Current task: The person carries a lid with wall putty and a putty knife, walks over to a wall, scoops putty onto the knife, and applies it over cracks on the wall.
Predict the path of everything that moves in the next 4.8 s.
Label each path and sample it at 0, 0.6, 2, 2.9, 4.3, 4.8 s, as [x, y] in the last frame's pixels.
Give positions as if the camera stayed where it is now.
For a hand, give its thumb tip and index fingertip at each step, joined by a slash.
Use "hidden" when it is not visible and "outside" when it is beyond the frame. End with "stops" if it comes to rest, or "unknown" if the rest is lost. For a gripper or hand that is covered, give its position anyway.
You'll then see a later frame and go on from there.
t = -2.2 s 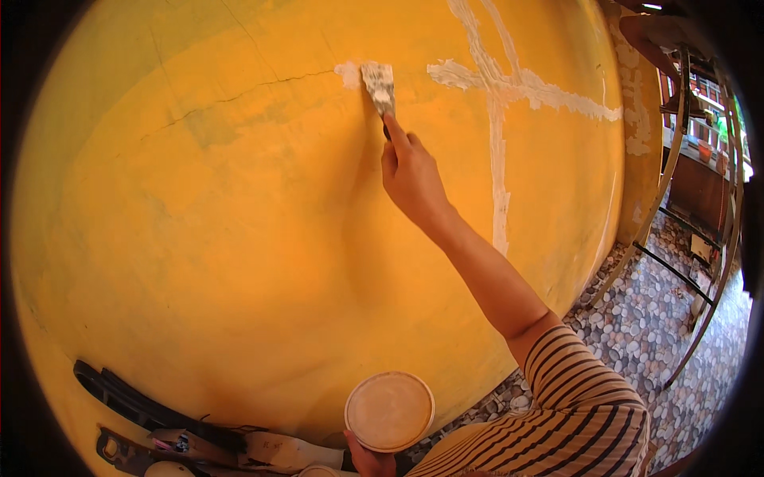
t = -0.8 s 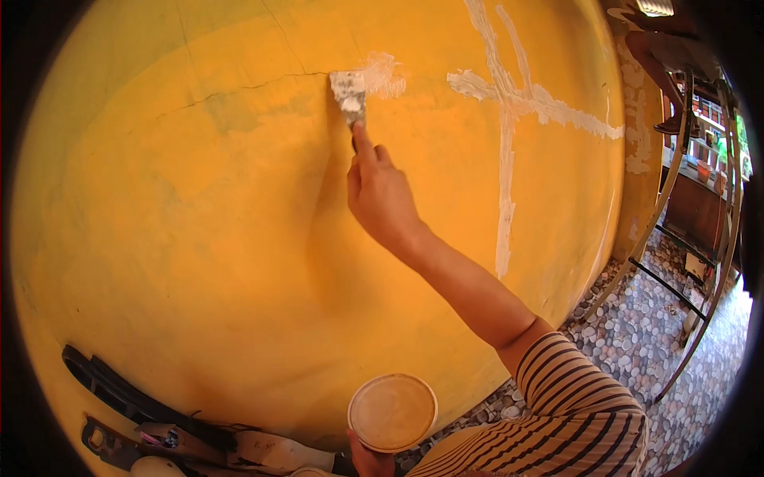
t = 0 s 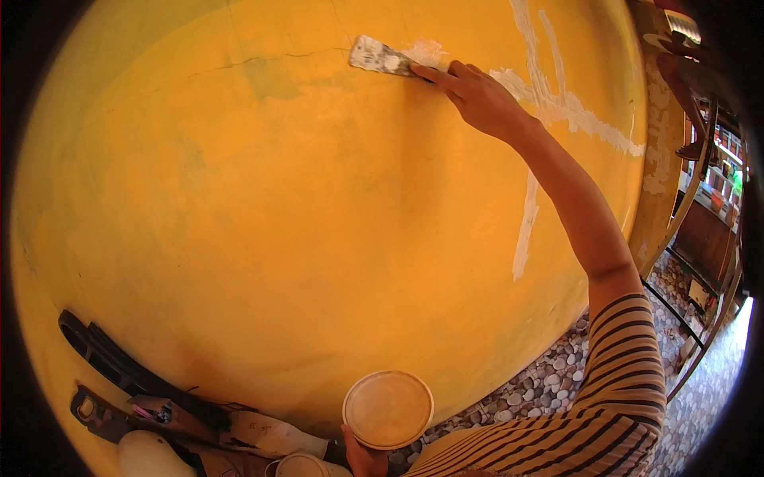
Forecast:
putty knife with black handle: [400, 64] [443, 67] [493, 86] [480, 183] [388, 397] [382, 355]
round plastic lid with putty: [388, 410] [392, 408] [395, 403] [376, 398] [360, 411] [361, 413]
left hand: [344, 427]/[366, 415] [357, 423]/[370, 410] [350, 418]/[369, 406] [329, 419]/[347, 398] [323, 438]/[338, 419] [323, 441]/[336, 419]
right hand: [451, 89]/[420, 69] [480, 92]/[455, 73] [526, 113]/[506, 91] [504, 203]/[491, 182] [411, 383]/[403, 386] [411, 354]/[399, 357]

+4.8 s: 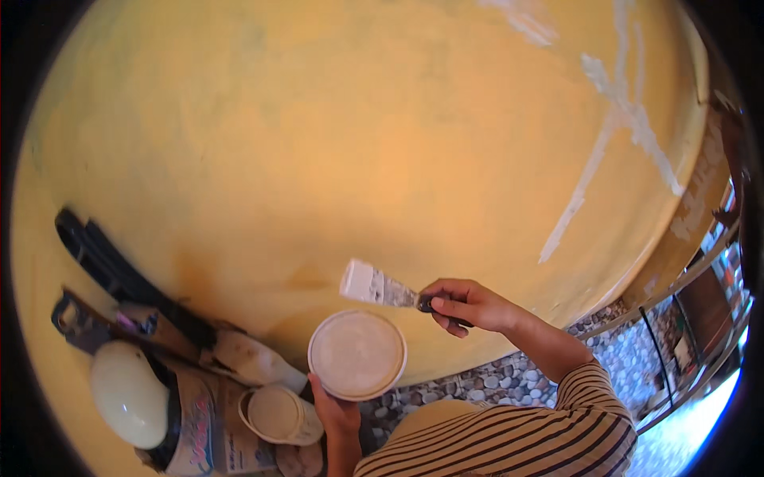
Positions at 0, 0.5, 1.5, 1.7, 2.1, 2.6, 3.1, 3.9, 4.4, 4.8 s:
putty knife with black handle: [403, 296] [507, 87] [438, 28] [446, 20] [451, 26] [435, 25] [415, 12] [378, 19] [450, 3] [440, 2]
round plastic lid with putty: [357, 354] [354, 354] [347, 370] [350, 367] [358, 367] stops
left hand: [311, 376]/[329, 354] [306, 375]/[325, 354] [308, 391]/[322, 375] [313, 388]/[326, 375] [340, 389]/[335, 375] [350, 389]/[339, 376] [324, 389]/[334, 370] [350, 391]/[336, 379] [345, 391]/[335, 377] [339, 387]/[339, 376]
right hand: [435, 303]/[420, 303] [516, 115]/[500, 92] [426, 68]/[441, 37] [433, 58]/[449, 29] [438, 65]/[453, 35] [423, 65]/[438, 34] [405, 55]/[419, 21] [371, 60]/[386, 25] [427, 35]/[448, 9] [412, 39]/[435, 9]

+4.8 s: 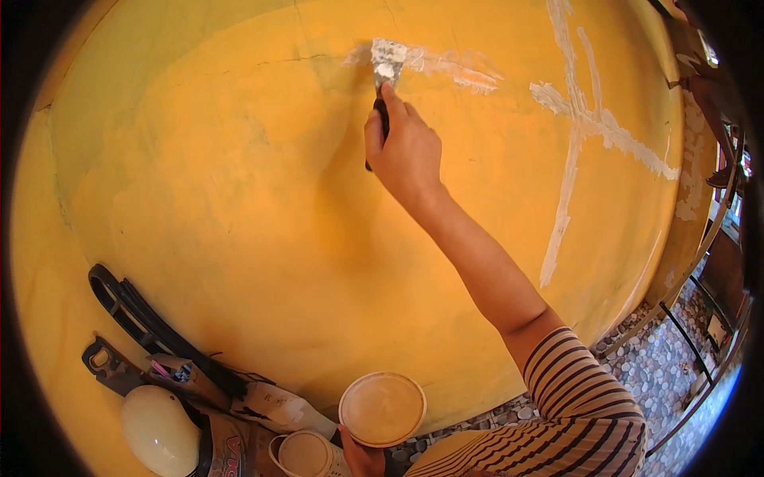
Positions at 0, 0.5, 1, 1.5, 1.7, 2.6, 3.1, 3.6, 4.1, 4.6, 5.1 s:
putty knife with black handle: [384, 86] [394, 55] [455, 56] [444, 62] [482, 57] [489, 59] [496, 67] [371, 88] [354, 92] [320, 117] [318, 97]
round plastic lid with putty: [382, 409] [377, 413] [390, 401] [397, 397] [398, 396] [401, 394] [409, 390] [386, 400] [363, 415] [362, 406] [367, 392]
left hand: [361, 425]/[361, 417] [341, 430]/[353, 413] [346, 416]/[365, 401] [350, 411]/[370, 395] unknown
right hand: [369, 124]/[382, 92] [429, 84]/[408, 64] [495, 66]/[470, 54] [488, 70]/[465, 61] [519, 66]/[498, 57] [523, 72]/[495, 58] [527, 87]/[507, 74] [386, 125]/[381, 93] [353, 130]/[358, 103] [321, 146]/[329, 113] [321, 138]/[326, 107]

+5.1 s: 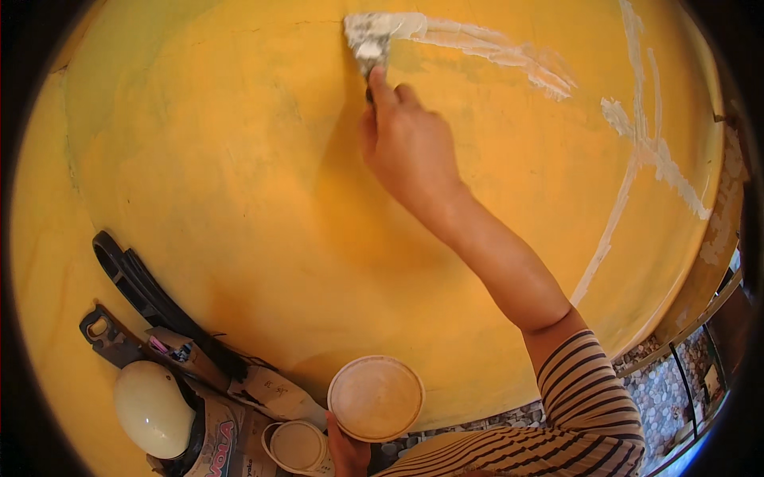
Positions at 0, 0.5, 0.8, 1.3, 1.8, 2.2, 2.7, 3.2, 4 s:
putty knife with black handle: [374, 72] [359, 73] [341, 88] [359, 80] [392, 70] [404, 73] [381, 106] [452, 74] [432, 107]
round plastic lid with putty: [376, 398] [370, 402] [361, 408] [357, 410] [365, 410] [361, 406] [362, 403] [366, 406] [367, 408]
left hand: [329, 413]/[350, 397] [353, 418]/[343, 404] [321, 413]/[335, 401] [314, 412]/[333, 403] [318, 410]/[339, 402] [317, 409]/[335, 400] [325, 408]/[342, 399] [336, 413]/[342, 402] [324, 407]/[345, 397]
right hand: [372, 122]/[383, 86] [353, 122]/[372, 82] [339, 123]/[356, 87] [348, 122]/[364, 90] [373, 110]/[392, 78] [382, 109]/[408, 74] [380, 130]/[400, 100] [435, 107]/[451, 82] [435, 128]/[448, 102]

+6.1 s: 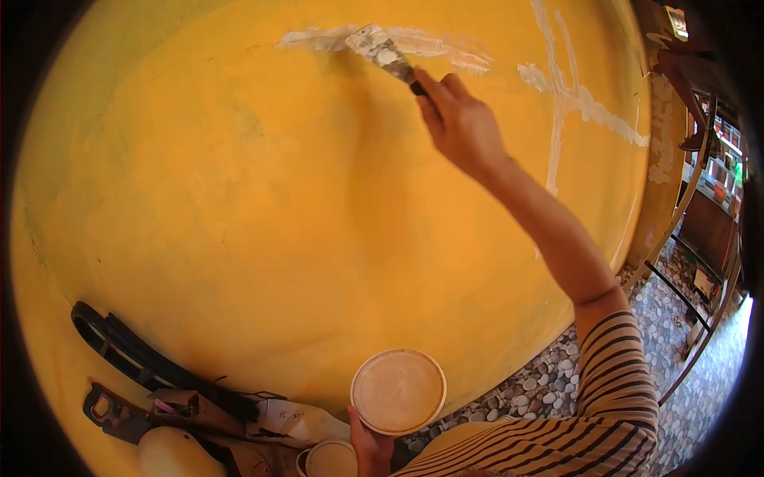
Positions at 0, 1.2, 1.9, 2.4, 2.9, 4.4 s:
putty knife with black handle: [405, 73] [340, 97] [371, 99] [392, 74] [399, 80] [302, 106]
round plastic lid with putty: [399, 391] [393, 399] [392, 400] [393, 400] [393, 400] [392, 407]
right hand: [427, 101]/[421, 72] [342, 131]/[351, 100] [369, 124]/[381, 98] [383, 104]/[396, 80] [386, 107]/[400, 86] [299, 131]/[309, 97]

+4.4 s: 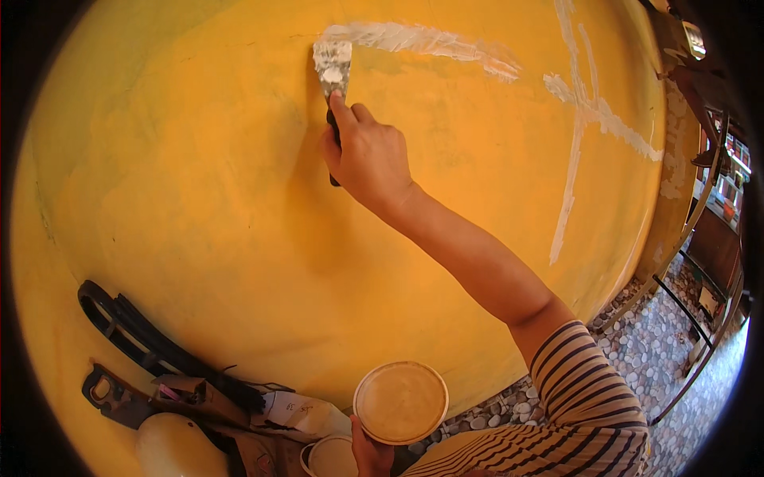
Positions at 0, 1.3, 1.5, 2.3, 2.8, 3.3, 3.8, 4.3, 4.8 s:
putty knife with black handle: [335, 99] [359, 93] [353, 72] [423, 94] [458, 86] [469, 117] [432, 335] [418, 357] [405, 363]
round plastic lid with putty: [401, 403] hidden hidden [401, 395] [403, 391] [408, 388] [391, 383] [402, 384] [396, 388]
right hand: [331, 123]/[342, 90] [358, 117]/[370, 85] [340, 113]/[352, 80] [413, 116]/[426, 90] [447, 109]/[456, 86] [468, 140]/[472, 118] [467, 328]/[441, 322] [448, 353]/[427, 350] [443, 364]/[416, 360]

